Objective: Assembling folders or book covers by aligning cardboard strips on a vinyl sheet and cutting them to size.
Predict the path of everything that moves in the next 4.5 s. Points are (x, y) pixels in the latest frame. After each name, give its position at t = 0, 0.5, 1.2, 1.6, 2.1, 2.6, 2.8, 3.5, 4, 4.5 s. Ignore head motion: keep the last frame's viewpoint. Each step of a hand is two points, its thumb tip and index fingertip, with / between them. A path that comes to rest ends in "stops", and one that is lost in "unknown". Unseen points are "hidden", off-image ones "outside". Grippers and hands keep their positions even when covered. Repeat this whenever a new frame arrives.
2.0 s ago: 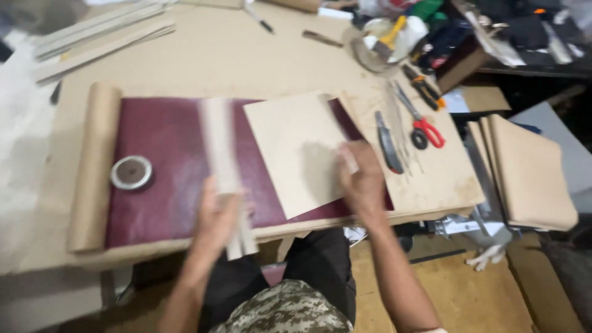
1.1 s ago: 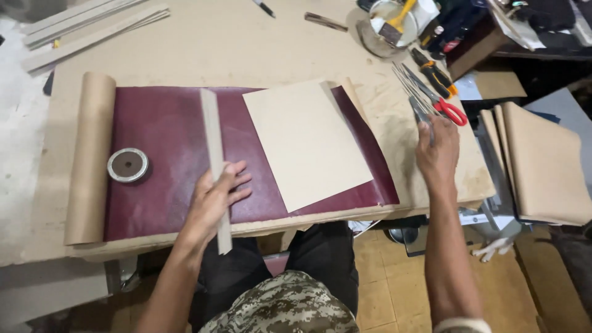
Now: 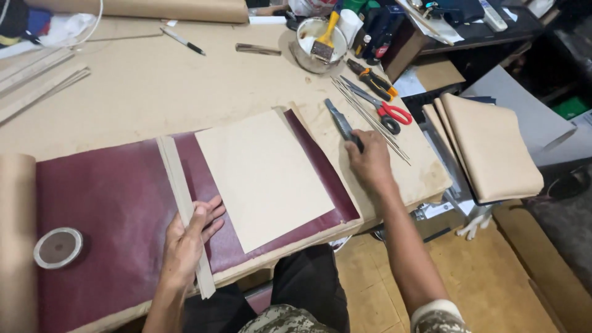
bunch of cardboard strips: (184, 213) (183, 213) (186, 212) (177, 219) (183, 206) (210, 197) (213, 199) (105, 238) (138, 239) (220, 227)
beige cardboard panel: (265, 178) (265, 178) (265, 178) (265, 178) (261, 179) (283, 177) (283, 179) (200, 202) (165, 208) (165, 208)
bunch of thin cardboard offcuts: (370, 118) (358, 106) (263, 86) (161, 82) (169, 81) stops
left hand: (202, 206)/(214, 209) (199, 205)/(211, 208) (198, 211)/(211, 209) (189, 211)/(204, 207) (193, 201)/(205, 197) (224, 190)/(233, 186) (225, 186)/(235, 184) (125, 226)/(134, 220) (156, 240)/(169, 231) (233, 224)/(243, 224)
right hand: (349, 140)/(350, 134) (369, 134)/(369, 110) (286, 110)/(273, 89) (192, 94)/(172, 65) (315, 169)/(310, 166) (341, 183)/(336, 175) (346, 181)/(341, 177) (263, 223)/(266, 199) (303, 198)/(304, 184) (342, 209)/(345, 194)

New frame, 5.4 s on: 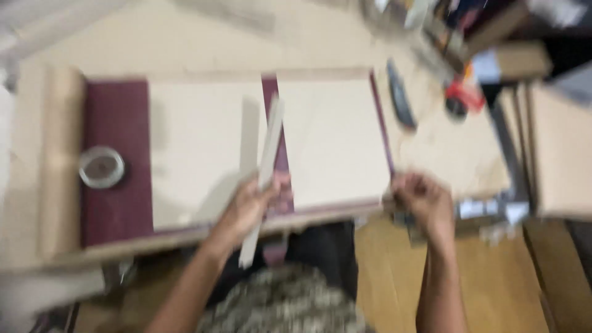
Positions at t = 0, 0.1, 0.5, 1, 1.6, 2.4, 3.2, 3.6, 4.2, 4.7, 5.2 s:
bunch of cardboard strips: (264, 179) (262, 173) (262, 177) (168, 183) (141, 199) (137, 200) (120, 221) (118, 218) (122, 230) (173, 234) (177, 202)
beige cardboard panel: (211, 151) (211, 151) (211, 151) (211, 151) (203, 156) (200, 150) (203, 155) (201, 155) (196, 154) stops
single narrow cardboard strip: hidden hidden hidden hidden hidden hidden hidden hidden hidden (202, 244) (292, 143)
left hand: (279, 178)/(286, 179) (278, 178)/(286, 180) (278, 181)/(287, 181) (185, 186)/(192, 175) (147, 231)/(155, 227) (146, 222)/(154, 210) (138, 221)/(154, 202) (131, 221)/(149, 202) (113, 229)/(152, 204) (197, 239)/(217, 236) (188, 214)/(182, 196)
right hand: (393, 185)/(399, 182) (391, 186)/(399, 178) (390, 186)/(398, 175) (360, 183)/(357, 179) (262, 190)/(264, 167) (272, 185)/(270, 168) (270, 191)/(266, 175) (273, 188)/(267, 176) (258, 200)/(262, 176) (220, 211)/(222, 190) (285, 102)/(286, 92)

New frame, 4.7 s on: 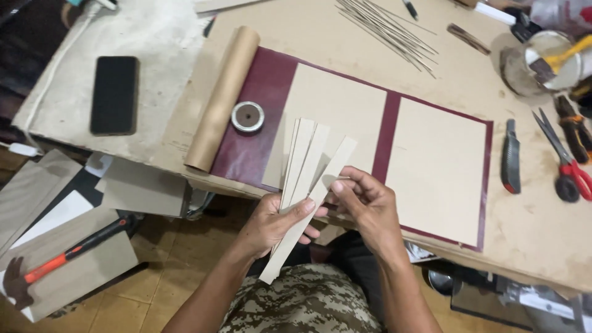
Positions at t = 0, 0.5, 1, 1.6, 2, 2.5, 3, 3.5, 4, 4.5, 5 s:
bunch of cardboard strips: (293, 190) (294, 167) (260, 168) (255, 169) (256, 165) (256, 165) (291, 164) (353, 194) stops
single narrow cardboard strip: (310, 208) (399, 158) (391, 208) (379, 207) (382, 199) (382, 200) (391, 157) (386, 151) stops
left hand: (316, 201)/(321, 207) (301, 180)/(299, 164) (272, 173)/(271, 152) (264, 173)/(266, 153) (264, 171)/(267, 156) (263, 171)/(270, 151) (305, 178)/(299, 167) (370, 215)/(369, 182) (372, 211)/(374, 177) stops
right hand: (337, 187)/(339, 172) (413, 120)/(415, 112) (400, 162)/(391, 169) (395, 168)/(385, 172) (398, 168)/(392, 172) (398, 169)/(392, 172) (407, 121)/(410, 119) (466, 158)/(472, 149) (513, 216)/(515, 210) stops

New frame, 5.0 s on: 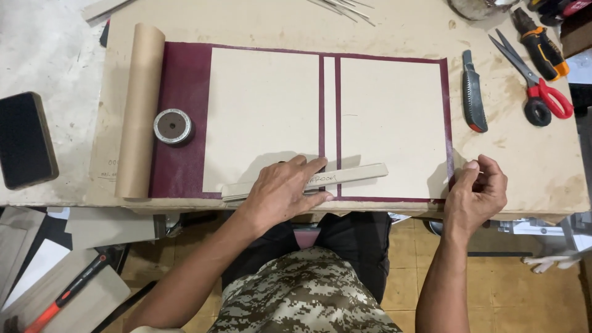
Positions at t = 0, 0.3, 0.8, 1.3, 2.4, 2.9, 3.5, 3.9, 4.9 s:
bunch of cardboard strips: (305, 181) (305, 182) (302, 183) (305, 181) (286, 184) (204, 179) (200, 178) (198, 177) (197, 194)
left hand: (330, 195)/(325, 159) (329, 196)/(324, 159) (328, 194)/(324, 158) (330, 194)/(327, 159) (295, 193)/(289, 154) (215, 189)/(204, 171) (214, 189)/(210, 181) (214, 191)/(209, 178) (211, 200)/(208, 188)
right hand: (477, 164)/(478, 158) (476, 164)/(479, 158) (478, 165)/(481, 158) (479, 165)/(481, 158) (478, 172)/(479, 164) (322, 227)/(324, 196) stops

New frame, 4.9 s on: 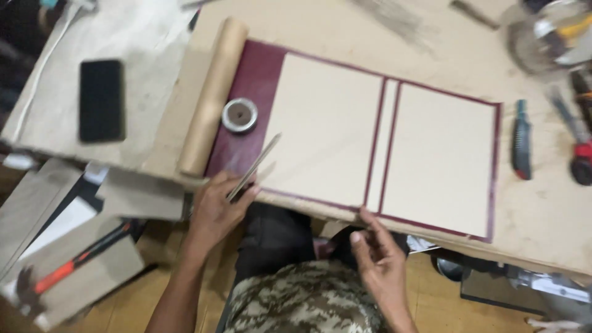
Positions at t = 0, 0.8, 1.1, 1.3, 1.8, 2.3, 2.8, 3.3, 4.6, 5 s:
bunch of cardboard strips: (244, 180) (195, 143) (181, 116) (189, 116) (190, 116) (368, 188) (354, 183) stops
gray utility knife: (521, 141) (521, 141) (521, 141) (525, 132) (551, 198) (503, 206) stops
left hand: (257, 189)/(254, 176) (213, 153)/(188, 154) (212, 133)/(182, 115) (215, 136)/(187, 124) (218, 128)/(187, 131) (377, 211)/(386, 180) (373, 210)/(377, 178) (371, 209)/(368, 180) (370, 207)/(370, 179) (369, 209)/(372, 169)
right hand: (355, 236)/(363, 210) (508, 194)/(507, 190) (523, 175)/(523, 171) (521, 151)/(531, 145) (528, 191)/(538, 194) (477, 212)/(487, 215) stops

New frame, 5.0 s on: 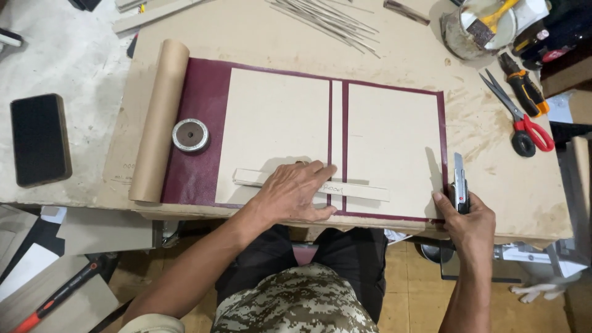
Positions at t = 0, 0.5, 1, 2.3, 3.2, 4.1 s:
bunch of cardboard strips: (312, 186) (311, 185) (312, 185) (166, 129) (212, 132) (250, 39)
gray utility knife: (460, 188) (459, 188) (473, 188) (505, 166) (333, 149) (268, 74)
single narrow cardboard strip: (337, 145) (337, 146) (338, 143) (376, 133) stops
maroon vinyl sheet with rolled end: (293, 142) (293, 142) (296, 139) (323, 143) (327, 127) (327, 127)
left hand: (333, 210)/(332, 170) (333, 209)/(335, 167) (333, 211)/(335, 165) (184, 144)/(157, 129) (224, 135)/(223, 117) (259, 55)/(246, 49)
right hand: (436, 194)/(443, 202) (436, 195)/(443, 201) (448, 193)/(450, 190) (481, 179)/(485, 169) (330, 163)/(346, 145) (266, 88)/(275, 65)

